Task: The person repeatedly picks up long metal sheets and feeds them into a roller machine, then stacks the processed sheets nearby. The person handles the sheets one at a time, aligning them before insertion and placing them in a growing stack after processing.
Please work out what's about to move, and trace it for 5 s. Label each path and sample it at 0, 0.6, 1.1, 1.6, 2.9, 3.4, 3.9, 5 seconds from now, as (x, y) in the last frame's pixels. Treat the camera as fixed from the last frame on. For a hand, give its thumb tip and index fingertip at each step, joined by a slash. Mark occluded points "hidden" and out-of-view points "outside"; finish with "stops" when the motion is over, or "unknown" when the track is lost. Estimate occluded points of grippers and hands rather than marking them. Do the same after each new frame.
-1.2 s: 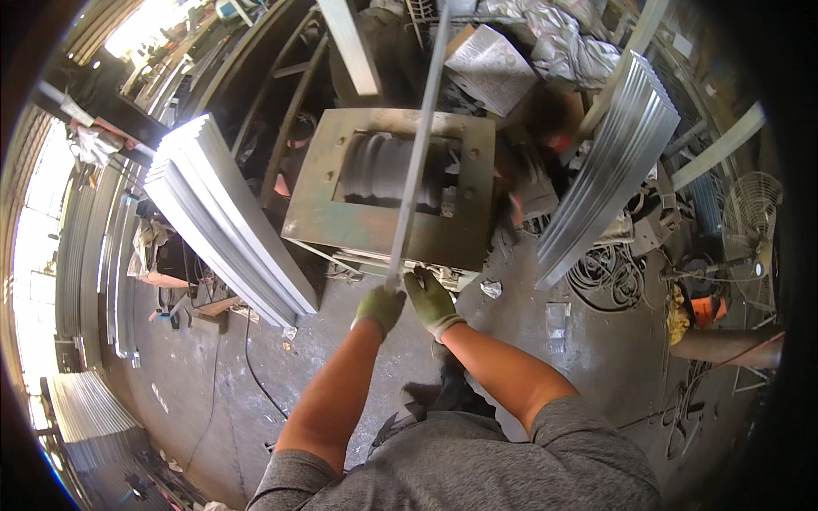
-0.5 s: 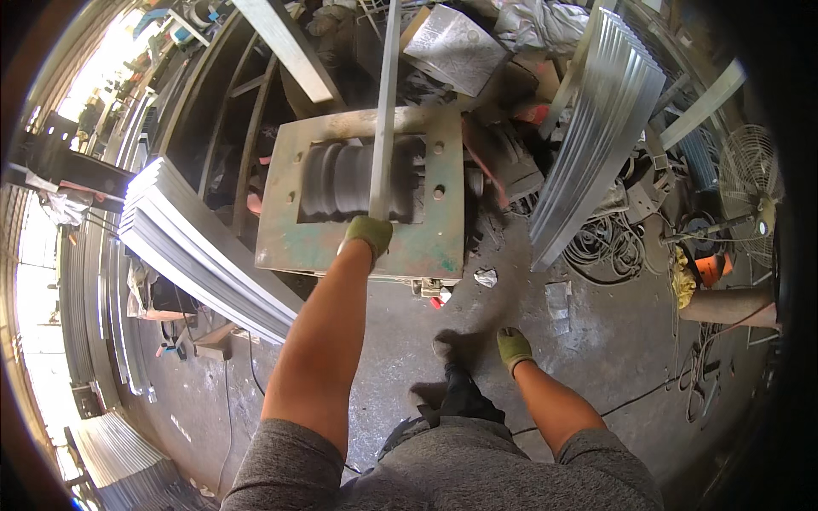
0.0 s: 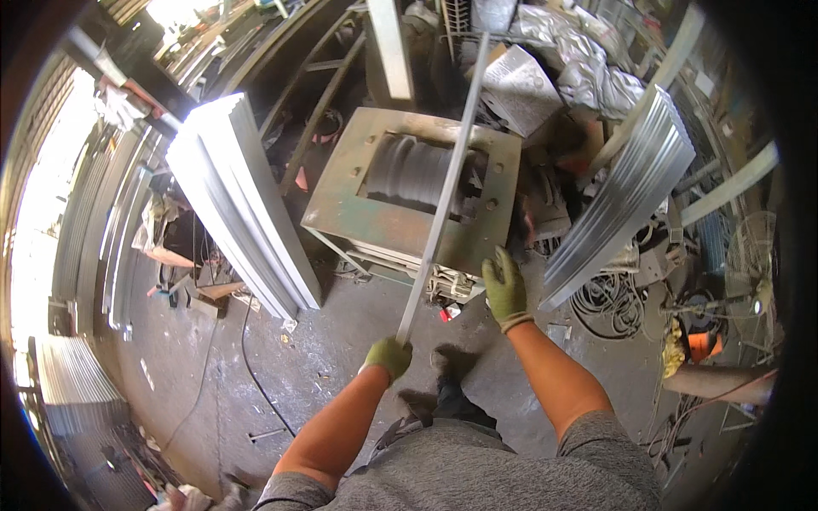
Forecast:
long flat silver metal sheet: (449, 192) (431, 303) (417, 329) (415, 235) (413, 288) (406, 329) (401, 338) (442, 128)
left hand: (409, 343)/(399, 349) (378, 460)/(375, 456) (356, 497)/(350, 489) (378, 414)/(370, 408) (356, 429)/(362, 433) (342, 466)/(350, 472) (330, 483)/(335, 488) (425, 226)/(411, 237)
right hand: (488, 263)/(496, 248) (394, 345)/(406, 345) (376, 425)/(371, 412) (382, 251)/(391, 252) (373, 304)/(390, 306) (356, 367)/(371, 372) (344, 403)/(355, 401) (427, 234)/(427, 217)

